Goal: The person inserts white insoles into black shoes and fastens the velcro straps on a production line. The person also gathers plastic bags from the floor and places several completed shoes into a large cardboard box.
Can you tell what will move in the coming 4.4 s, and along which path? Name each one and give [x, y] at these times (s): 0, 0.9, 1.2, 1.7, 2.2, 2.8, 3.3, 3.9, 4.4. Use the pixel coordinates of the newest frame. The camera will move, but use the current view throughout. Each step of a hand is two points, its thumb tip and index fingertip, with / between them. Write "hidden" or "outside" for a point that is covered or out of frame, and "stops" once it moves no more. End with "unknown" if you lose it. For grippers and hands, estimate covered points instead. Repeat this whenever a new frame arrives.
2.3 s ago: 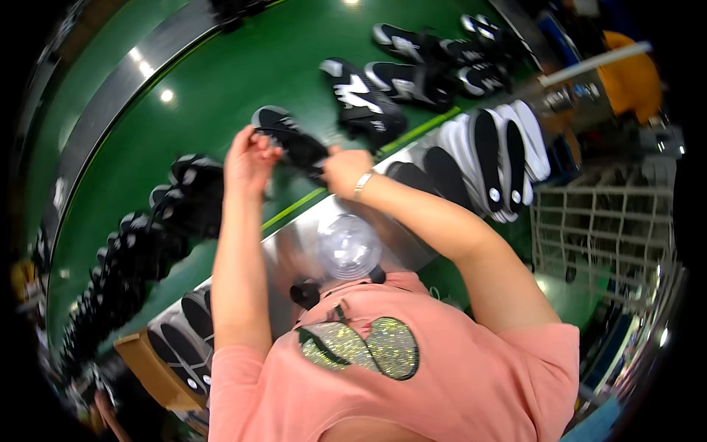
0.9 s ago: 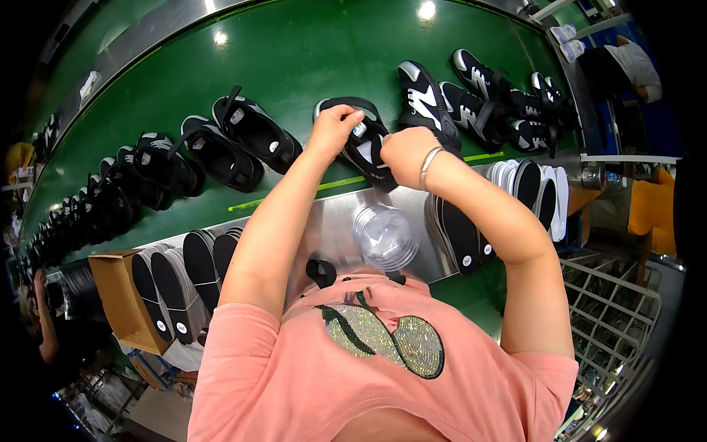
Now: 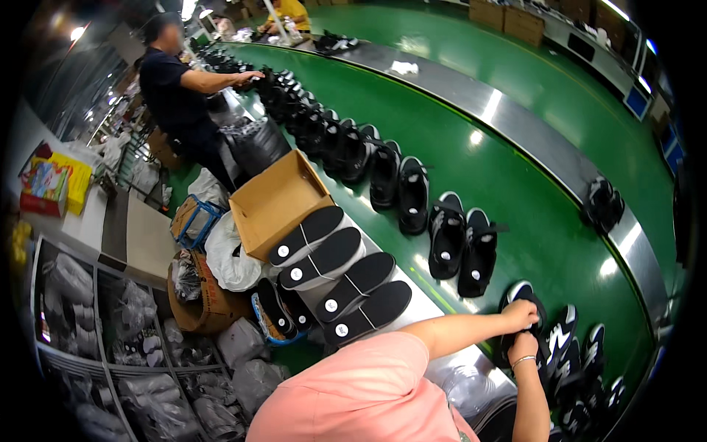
black and grey velcro sneaker: [519, 320] [518, 321] [514, 322] [495, 297] [498, 276] stops
black and grey velcro sneaker: [559, 343] [559, 343] [559, 343] [559, 343] [551, 347] [538, 347] [534, 343] [524, 332] [521, 329]
black insole with white underside: hidden hidden hidden outside outside outside outside [529, 401] [521, 348]
left hand: [536, 320]/[531, 318] [536, 316]/[531, 314] [530, 327]/[527, 326] [530, 286]/[534, 280] [531, 342]/[545, 327] [520, 346]/[547, 325] [521, 338]/[541, 331] [540, 320]/[540, 311] [534, 312]/[527, 310]
right hand: [514, 345]/[515, 342] [505, 355]/[514, 343] [525, 325]/[522, 332] [480, 405]/[482, 407] [529, 371]/[543, 365] [554, 338]/[546, 341] outside [531, 391]/[523, 394] [514, 370]/[527, 361]

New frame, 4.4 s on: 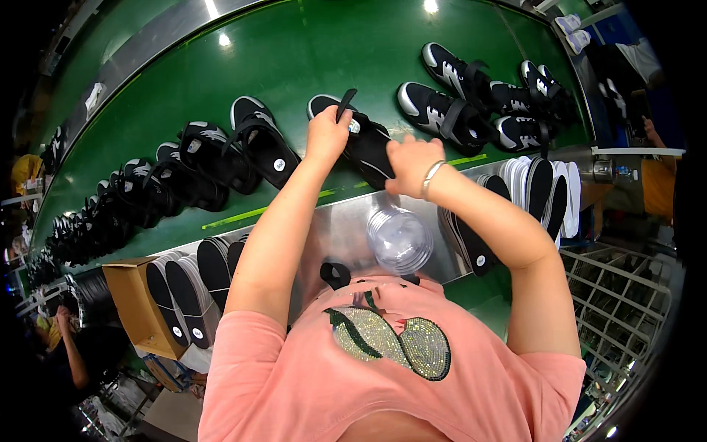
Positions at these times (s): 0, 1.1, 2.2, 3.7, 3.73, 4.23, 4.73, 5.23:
black and grey velcro sneaker: [353, 139] [348, 139] [302, 143] [280, 131] stops
black and grey velcro sneaker: [444, 116] [444, 116] [444, 116] [406, 130] [405, 130] [407, 131] [399, 130] [399, 130]
black insole with white underside: [371, 155] hidden hidden [309, 137] stops
black insole with white underside: [538, 190] [538, 190] [538, 190] [453, 149] [450, 146] [429, 144] hidden hidden
left hand: [349, 112]/[344, 117] [345, 113]/[341, 118] [328, 90]/[325, 77] [416, 103]/[403, 104] [414, 102]/[401, 105] [411, 101]/[397, 108] [403, 98]/[399, 107] [402, 99]/[399, 108]
right hand: [393, 175]/[397, 153] [371, 166]/[373, 161] [444, 227]/[440, 222] [468, 175]/[466, 173] [464, 172]/[461, 169] [446, 166]/[445, 151] [420, 147]/[419, 146] [420, 151]/[418, 147]

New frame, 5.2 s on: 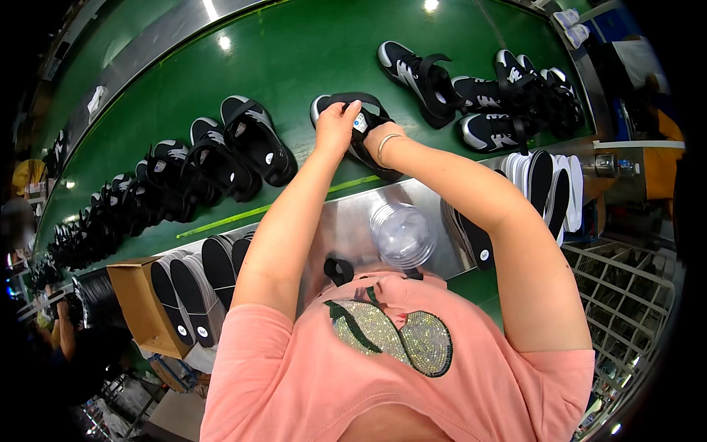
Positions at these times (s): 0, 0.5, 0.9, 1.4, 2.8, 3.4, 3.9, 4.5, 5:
black and grey velcro sneaker: [357, 134] [359, 135] [361, 137] hidden [314, 128] stops
black and grey velcro sneaker: [419, 83] [419, 83] [419, 83] [419, 83] [393, 123] [391, 124] [389, 129] stops
black insole with white underside: [560, 203] [560, 203] [560, 203] [560, 203] [420, 155] [410, 144] [410, 143] [411, 141] [334, 126]
left hand: [356, 102]/[356, 111] [358, 105]/[356, 113] [347, 104]/[342, 109] [417, 111]/[427, 93] [395, 103]/[386, 103] [394, 104]/[386, 101] [393, 106]/[385, 103] [391, 106]/[383, 102] [394, 107]/[388, 106]
right hand: [380, 154]/[381, 149] [369, 156]/[370, 153] [369, 130]/[369, 140] [441, 234]/[436, 221] [411, 144]/[414, 134] [414, 143]/[412, 142] [412, 151]/[411, 148] [432, 167]/[428, 164] [402, 119]/[403, 126]

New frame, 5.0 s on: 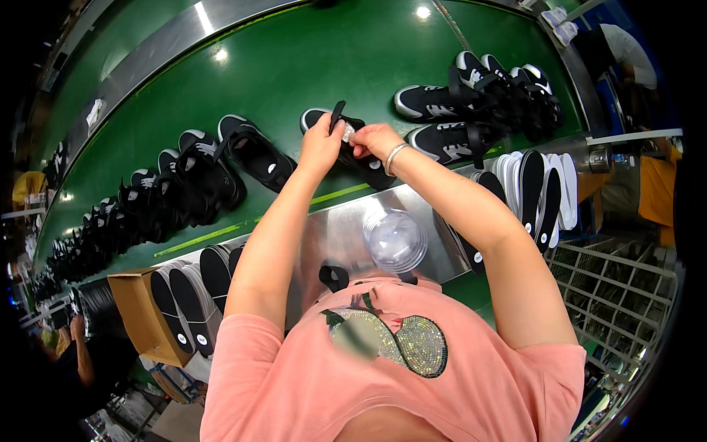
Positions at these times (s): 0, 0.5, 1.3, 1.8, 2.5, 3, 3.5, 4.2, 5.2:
black and grey velcro sneaker: [349, 148] [328, 144] [289, 134] stops
black and grey velcro sneaker: [453, 143] [453, 143] [389, 120] [373, 129] [370, 141] [363, 139] [363, 144] [364, 143] [341, 143]
black and grey velcro sneaker: [435, 104] [435, 104] [420, 90] [406, 110] stops
black insole with white underside: [531, 190] [531, 190] [531, 190] [543, 176] [418, 156] [387, 153] [384, 156] hidden [363, 148]
left hand: [340, 123]/[337, 122] [324, 119]/[319, 99] [400, 166]/[389, 151] [391, 137]/[384, 119] [371, 118]/[372, 117] [366, 118]/[368, 117] [360, 119]/[364, 118] [362, 116]/[360, 120] [326, 117]/[326, 108]
right hand: [350, 134]/[353, 142] [424, 238]/[417, 234] [433, 126]/[435, 122] [518, 179]/[532, 176] [434, 180]/[434, 177] [389, 160]/[389, 153] [399, 164]/[399, 158] [382, 159]/[381, 155] [421, 168]/[416, 170]

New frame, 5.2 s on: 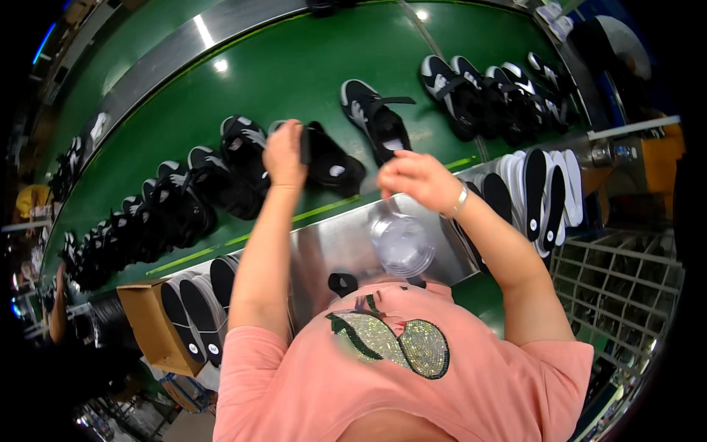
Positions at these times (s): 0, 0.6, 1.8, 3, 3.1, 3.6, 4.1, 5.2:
black and grey velcro sneaker: [318, 158] [298, 153] stops
black and grey velcro sneaker: [376, 122] [375, 130] [370, 147] [364, 149] [366, 147] [372, 153] [345, 152] [331, 142]
black and grey velcro sneaker: [449, 96] [449, 96] [449, 96] [449, 96] [449, 96] [449, 96] [449, 96] [403, 135]
black and grey velcro sneaker: [475, 95] [475, 95] [475, 95] [475, 95] [475, 95] [475, 95] [475, 95] [435, 120]
black insole with white underside: [329, 166] hidden [306, 165] stops
black insole with white underside: [556, 206] [556, 206] [400, 172] hidden hidden [393, 165] [356, 159] [326, 156]
left hand: [297, 135]/[296, 126] [385, 128]/[371, 92] [367, 129]/[361, 124] [363, 129]/[357, 127] [364, 129]/[358, 127] [362, 131]/[359, 128] [331, 123]/[327, 113] [416, 138]/[406, 118]
right hand: [386, 185]/[382, 187] [453, 229]/[458, 218] [389, 164]/[392, 155] [386, 161]/[387, 159] [394, 165]/[393, 162] [381, 159]/[384, 163] [436, 199]/[430, 200] [457, 172]/[461, 150]

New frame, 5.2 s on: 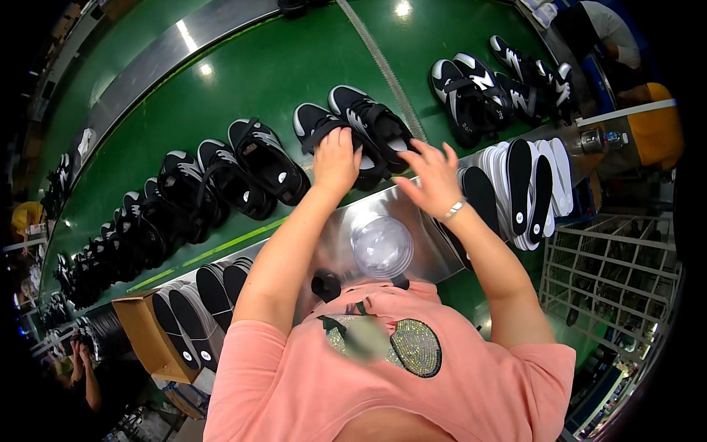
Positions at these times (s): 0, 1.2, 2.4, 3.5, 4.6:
black and grey velcro sneaker: [338, 146] [338, 154] [324, 151] [327, 158] [298, 151]
black insole with white underside: [519, 185] [490, 139] [334, 164] stops
left hand: [357, 147]/[344, 126] [323, 127]/[326, 124] [318, 127]/[320, 130] [323, 135]/[323, 132] [369, 146]/[360, 116]
right hand: [402, 181]/[406, 156] [490, 168]/[494, 165] [349, 171]/[347, 167] [328, 152]/[333, 160] [381, 123]/[376, 115]

